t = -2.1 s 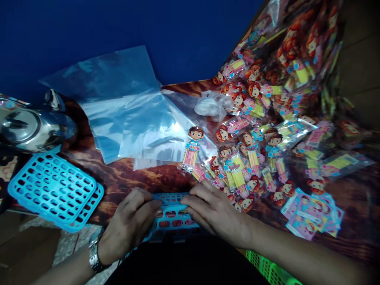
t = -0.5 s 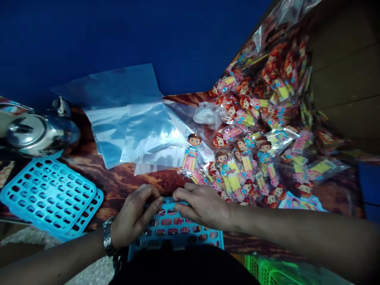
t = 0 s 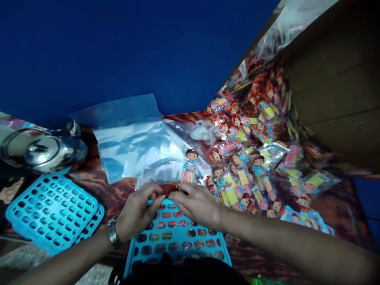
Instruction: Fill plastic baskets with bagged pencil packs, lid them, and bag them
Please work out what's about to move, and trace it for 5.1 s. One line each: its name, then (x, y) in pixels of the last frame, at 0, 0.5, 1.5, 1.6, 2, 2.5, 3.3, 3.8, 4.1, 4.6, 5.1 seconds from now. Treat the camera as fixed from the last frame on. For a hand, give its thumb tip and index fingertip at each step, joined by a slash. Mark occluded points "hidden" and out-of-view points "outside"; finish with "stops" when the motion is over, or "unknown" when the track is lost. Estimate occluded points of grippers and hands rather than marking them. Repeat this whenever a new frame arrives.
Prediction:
blue plastic basket with perforated lid: (177, 239) (175, 273) (175, 281) (174, 282) (174, 284) (172, 283) (173, 277) (175, 272) (175, 266) (175, 266) (179, 267)
left hand: (162, 198)/(161, 196) (160, 223)/(162, 219) (148, 266)/(154, 254) (149, 282)/(157, 276) outside outside/(136, 264) outside outside outside outside outside/(185, 274)
right hand: (176, 201)/(172, 199) outside/(153, 262) outside/(154, 261) outside/(155, 260) outside/(157, 258) outside/(155, 260) outside/(165, 273) outside outside outside outside

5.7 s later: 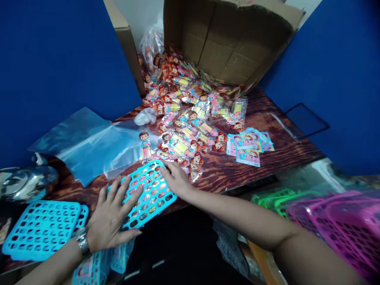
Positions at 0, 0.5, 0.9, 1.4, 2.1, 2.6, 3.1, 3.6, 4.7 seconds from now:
blue plastic basket with perforated lid: (142, 196) (142, 195) (143, 195) (143, 195) (142, 196) (140, 197) (136, 200) (133, 201) (129, 203)
left hand: (140, 229)/(141, 190) (141, 228)/(142, 189) (142, 229)/(142, 189) (142, 230)/(140, 188) (142, 230)/(138, 187) (141, 234)/(147, 208) (143, 228)/(147, 208) (140, 228)/(145, 208) (116, 221)/(113, 205)
right hand: (160, 170)/(160, 164) (162, 165)/(158, 165) (156, 160)/(159, 165) (148, 156)/(153, 164) (129, 176)/(133, 177) (128, 177)/(131, 178) (110, 187)/(107, 182) (98, 197)/(109, 195) (122, 195)/(112, 185)

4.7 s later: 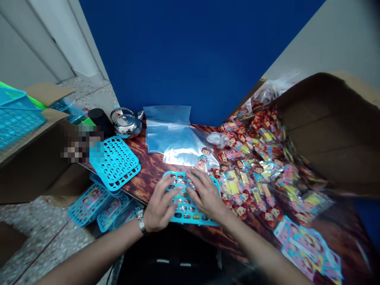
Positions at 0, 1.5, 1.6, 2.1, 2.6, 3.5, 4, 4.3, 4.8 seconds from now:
blue plastic basket with perforated lid: (191, 198) (189, 196) (190, 196) (181, 198) (183, 196) (186, 193) (186, 192) (181, 192) (181, 192)
bagged pencil pack with cartoon boy: (202, 159) (202, 159) (202, 159) (202, 159) (211, 156) hidden hidden hidden hidden
left hand: (174, 201)/(180, 188) (201, 215)/(211, 191) (201, 215)/(209, 191) (194, 199)/(198, 178) (181, 194)/(186, 178) (182, 193)/(186, 178) (183, 193)/(187, 177) (188, 145)/(186, 150) (179, 140)/(178, 141)
right hand: (188, 186)/(184, 173) (215, 188)/(212, 173) (213, 187)/(213, 172) (221, 165)/(215, 158) (207, 168)/(206, 157) (196, 161)/(196, 150) (196, 149)/(198, 150) (193, 135)/(194, 140) (187, 143)/(186, 133)

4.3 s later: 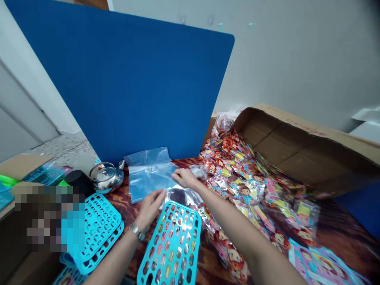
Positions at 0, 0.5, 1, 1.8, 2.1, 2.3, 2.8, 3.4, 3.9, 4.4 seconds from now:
clear plastic bag: (178, 192) (175, 191) (169, 185) (174, 189) (184, 194) (180, 194) (182, 194) (182, 194) (186, 194) (187, 194)
left hand: (166, 190)/(167, 194) (161, 182)/(161, 183) (151, 189)/(149, 188) (167, 179)/(163, 169) (166, 186)/(161, 173) (172, 180)/(164, 167) (166, 191)/(163, 174) (157, 187)/(168, 177) (160, 190)/(167, 186) (154, 193)/(163, 173)
right hand: (173, 175)/(175, 179) (167, 185)/(165, 175) (184, 166)/(181, 167) (165, 190)/(173, 189) (182, 178)/(185, 180) (173, 189)/(176, 189) (179, 177)/(179, 176) (186, 190)/(178, 189) (206, 177)/(202, 174) (214, 181)/(203, 175)

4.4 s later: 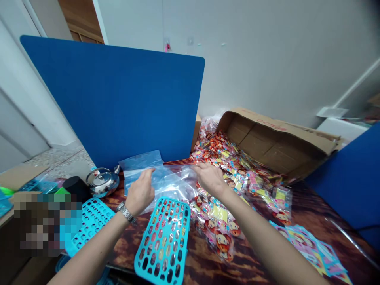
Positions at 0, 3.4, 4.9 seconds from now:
clear plastic bag: (173, 184) (168, 196) (167, 195)
left hand: (147, 187)/(154, 171) (154, 219)/(157, 216) (152, 205)/(154, 206)
right hand: (197, 174)/(189, 170) (183, 222)/(178, 217) (184, 205)/(183, 210)

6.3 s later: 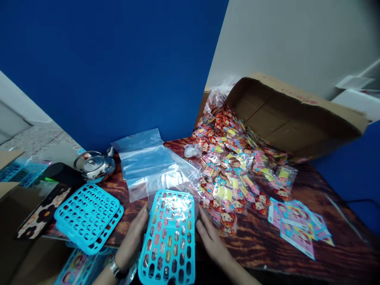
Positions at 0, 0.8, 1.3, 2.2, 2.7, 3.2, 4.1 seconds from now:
blue plastic basket with perforated lid: (169, 236) (152, 215) (154, 220) (158, 211) (160, 213) (160, 213) (174, 194)
clear plastic bag: (173, 196) (171, 179) (169, 172) (166, 167) (169, 173) (169, 177) (173, 165)
left hand: (145, 215)/(151, 206) (129, 208)/(142, 202) (131, 208)/(147, 203) (142, 205)/(150, 198) (146, 207)/(153, 201) (146, 208)/(151, 202) (163, 211)/(159, 190)
right hand: (198, 221)/(197, 205) (192, 201)/(186, 191) (184, 200)/(178, 196) (193, 246)/(180, 195) (189, 211)/(183, 207) (191, 207)/(186, 209) (197, 219)/(189, 195)

